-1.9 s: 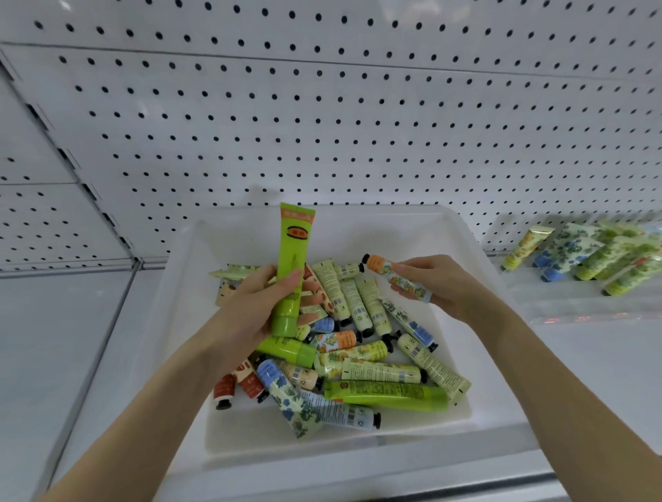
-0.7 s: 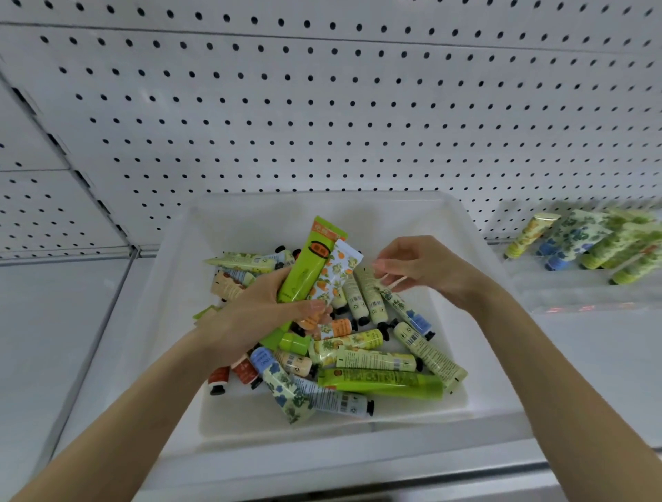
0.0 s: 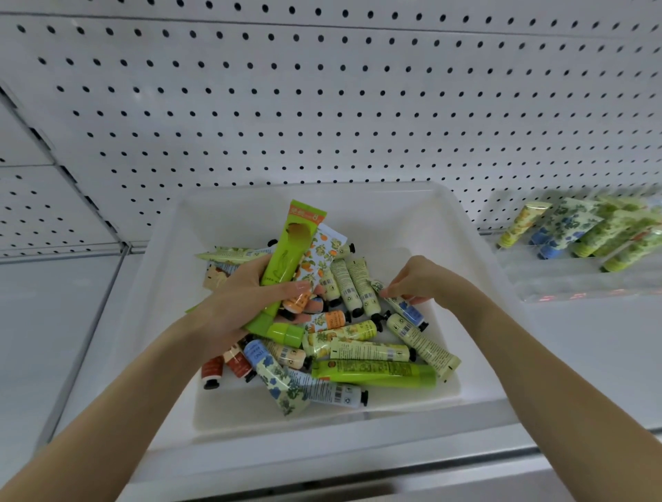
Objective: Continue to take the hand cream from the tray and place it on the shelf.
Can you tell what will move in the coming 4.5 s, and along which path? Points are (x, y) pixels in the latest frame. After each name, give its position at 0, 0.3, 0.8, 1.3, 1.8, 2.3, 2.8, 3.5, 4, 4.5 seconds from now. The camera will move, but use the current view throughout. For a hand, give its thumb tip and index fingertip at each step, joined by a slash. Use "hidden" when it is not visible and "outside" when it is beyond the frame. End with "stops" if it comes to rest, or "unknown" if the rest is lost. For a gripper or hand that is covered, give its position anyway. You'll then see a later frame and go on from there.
large lime-green tube: (286, 261) (286, 261) (277, 257) (279, 263) (292, 256) (279, 252) (265, 248) (280, 229) (538, 234) (562, 317)
light blue tube with orange fruit print: (314, 266) (313, 267) (305, 256) (303, 258) (318, 232) (306, 257) (292, 284) (318, 267) (571, 259) (555, 269)
blue floral tube: (403, 307) (403, 307) (382, 266) (326, 276) (315, 272) (307, 269) (292, 255) (307, 232) (653, 237) (624, 315)
yellow-green patterned tube: (365, 289) (365, 289) (365, 289) (365, 289) (365, 289) (365, 289) (363, 294) (414, 276) outside outside
left hand: (312, 287)/(316, 270) (311, 285)/(315, 269) (306, 278)/(310, 261) (304, 270)/(311, 258) (321, 296)/(317, 265) (319, 287)/(309, 268) (302, 268)/(302, 254) (325, 247)/(325, 225) (613, 242)/(562, 217) (606, 323)/(571, 309)
right hand: (378, 292)/(394, 290) (377, 293)/(392, 290) (368, 259)/(385, 261) (336, 261)/(326, 269) (330, 263)/(327, 264) (358, 272)/(371, 271) (352, 285)/(362, 289) (394, 269)/(386, 262) outside/(652, 229) (660, 232)/outside

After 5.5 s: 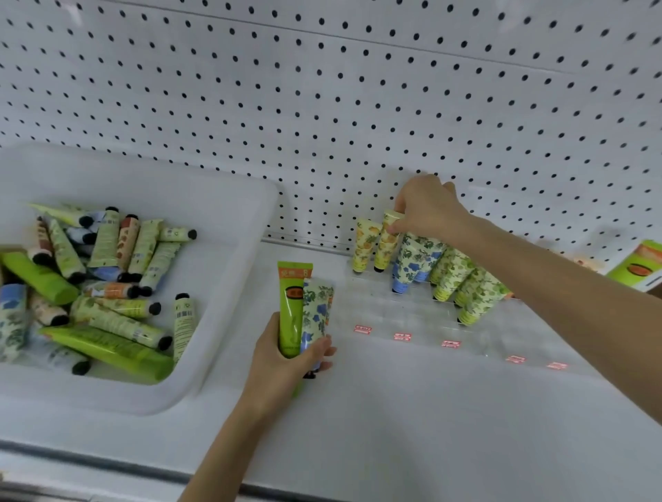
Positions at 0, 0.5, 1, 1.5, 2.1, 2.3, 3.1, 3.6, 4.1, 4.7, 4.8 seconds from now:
large lime-green tube: (292, 319) (294, 316) (293, 317) (307, 328) (413, 370) (370, 371) (345, 350) (343, 350) (347, 355) (464, 386) (446, 374)
light blue tube with orange fruit print: (330, 299) hidden hidden hidden hidden (400, 367) (371, 346) (369, 348) (378, 349) (551, 383) (584, 360)
blue floral tube: (314, 323) (316, 322) (317, 324) (331, 330) (451, 364) (480, 372) (437, 268) (433, 273) stops
left hand: (329, 340)/(313, 321) (329, 343)/(314, 320) (328, 343)/(315, 320) (344, 349)/(332, 328) (481, 413)/(442, 366) (402, 377)/(399, 359) (374, 373)/(363, 353) (375, 374)/(361, 351) (384, 380)/(373, 350) (502, 406)/(490, 381) (473, 380)/(468, 369)
right hand: (385, 230)/(405, 225) (385, 238)/(396, 228) (384, 237)/(395, 227) (409, 241)/(411, 232) (485, 367)/(500, 348) (506, 358)/(515, 347) (443, 252)/(453, 251) (437, 256)/(447, 256) (456, 262)/(460, 260) (558, 371)/(551, 366) (590, 346)/(589, 344)

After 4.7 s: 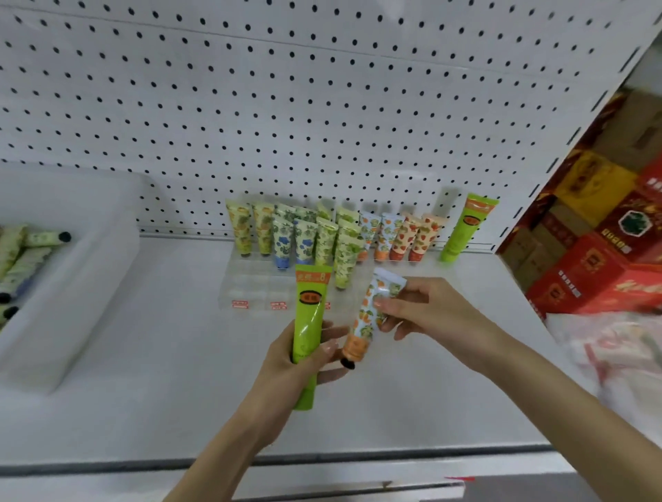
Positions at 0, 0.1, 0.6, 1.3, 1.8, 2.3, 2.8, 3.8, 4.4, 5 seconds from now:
large lime-green tube: (307, 333) (300, 327) (301, 322) (300, 323) (300, 323) (410, 333) (504, 243) (472, 241) (473, 239) hidden
light blue tube with orange fruit print: (370, 316) (398, 293) (380, 241) (369, 245) (371, 247) (370, 248) (370, 248) (370, 248) (370, 248) hidden
left hand: (335, 343)/(334, 326) (321, 329)/(322, 321) (305, 314)/(314, 327) (306, 315)/(314, 327) (306, 315)/(315, 329) (407, 319)/(419, 342) (399, 323)/(381, 307) (394, 327)/(381, 309) (401, 325)/(390, 304) (19, 175)/(28, 143)
right hand: (373, 304)/(370, 302) (402, 281)/(401, 280) (382, 238)/(387, 231) (368, 247)/(375, 243) (380, 253)/(384, 243) (414, 306)/(411, 318) (514, 231)/(511, 229) (472, 232)/(482, 231) (470, 273)/(483, 254) (70, 193)/(108, 166)

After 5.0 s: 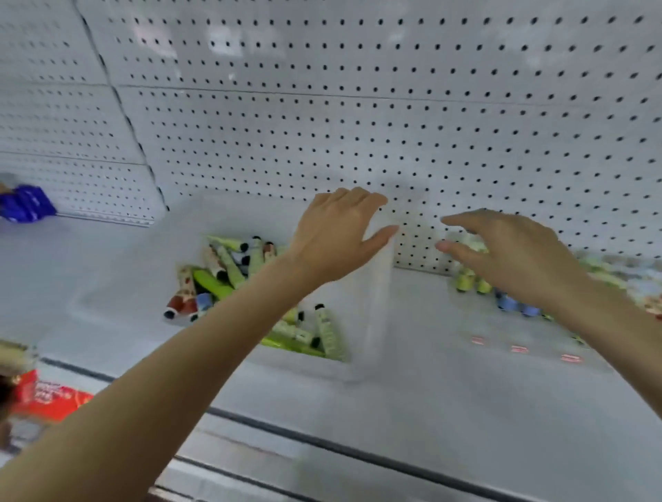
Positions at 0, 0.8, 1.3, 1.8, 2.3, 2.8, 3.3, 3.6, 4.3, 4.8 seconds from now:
beige tube: (214, 263) (214, 263) (205, 260) (208, 256) (159, 222) (143, 233) (136, 237) (137, 240) (153, 231) (177, 231)
green leaf-print tube: (232, 268) (232, 268) (216, 258) (225, 273) (161, 258) (150, 262) (141, 261) (141, 250) (161, 229) (188, 231)
left hand: (393, 223)/(382, 197) (152, 244)/(154, 217) (146, 237)/(153, 217) (143, 235)/(153, 219) (138, 203)/(184, 220) (145, 223)/(174, 232) (132, 225)/(155, 230) (130, 226)/(152, 219) (162, 219)/(170, 210) (194, 222)/(203, 224)
right hand: (436, 240)/(439, 217) (215, 267)/(237, 269) (206, 264)/(227, 270) (208, 259)/(223, 275) (145, 227)/(148, 247) (128, 238)/(134, 252) (139, 256)/(149, 270) (140, 249)/(141, 262) (218, 234)/(238, 246) (244, 258)/(272, 266)

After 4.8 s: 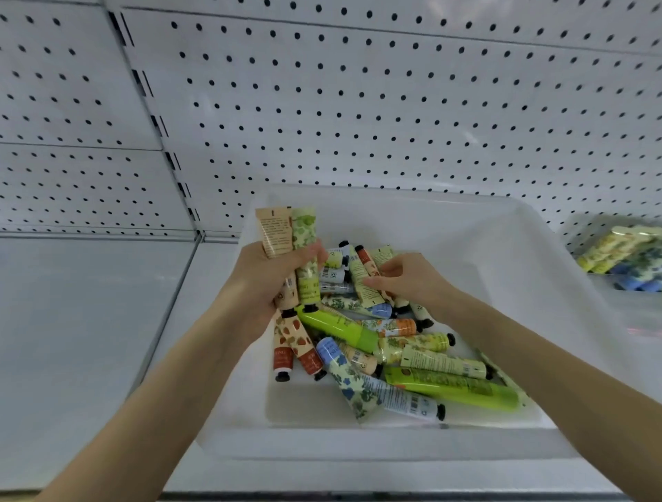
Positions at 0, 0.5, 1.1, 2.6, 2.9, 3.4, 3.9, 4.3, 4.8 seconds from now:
beige tube: (278, 259) (276, 255) (275, 252) (271, 250) (277, 251) (278, 248) (269, 240) (271, 234) (269, 234)
pale green tube with black cap: (364, 282) (361, 294) (360, 298) (312, 248) (319, 252) (313, 258) (298, 264) (304, 270) (308, 274)
red strawberry-print tube: (372, 269) (360, 273) (364, 276) (345, 251) (349, 250) (336, 256) (326, 261) stops
left hand: (316, 245)/(320, 244) (315, 244)/(319, 243) (313, 242)/(314, 239) (308, 232)/(314, 226) (315, 231)/(321, 232) (321, 231)/(329, 236) (324, 245)/(323, 240) (331, 249)/(329, 243) (331, 248)/(326, 244)
right hand: (359, 277)/(381, 279) (344, 286)/(366, 283) (348, 296)/(366, 286) (334, 251)/(321, 261) (342, 247)/(325, 243) (326, 256)/(332, 256) (317, 268)/(328, 268) (318, 273)/(332, 271) (331, 264)/(333, 273)

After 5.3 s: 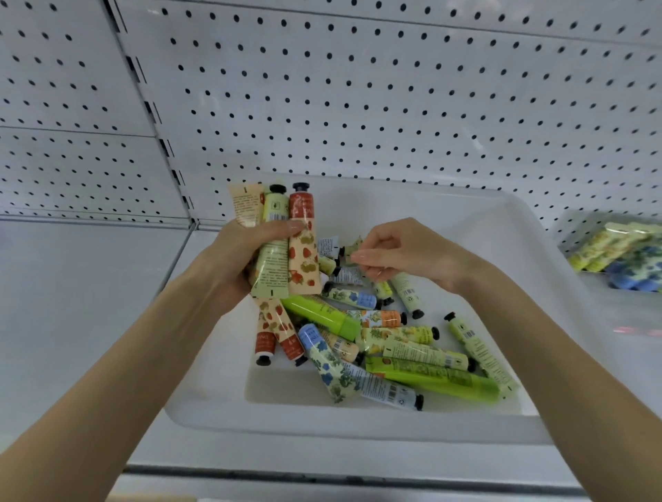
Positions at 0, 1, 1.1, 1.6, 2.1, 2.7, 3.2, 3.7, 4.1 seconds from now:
beige tube: (247, 212) (252, 214) (248, 208) (571, 146) outside outside outside outside outside
pale green tube with black cap: (272, 244) (274, 247) (271, 243) (585, 202) outside outside outside outside outside
red strawberry-print tube: (303, 241) (305, 244) (305, 240) (636, 199) outside outside outside outside outside
large lime-green tube: (323, 316) (333, 316) (355, 308) outside outside outside outside outside outside
left hand: (306, 227)/(304, 223) (308, 230)/(306, 227) (305, 226)/(305, 226) outside/(620, 170) outside outside outside outside outside
right hand: (351, 256)/(357, 260) (332, 307)/(348, 319) (360, 304)/(368, 315) outside outside outside outside outside outside

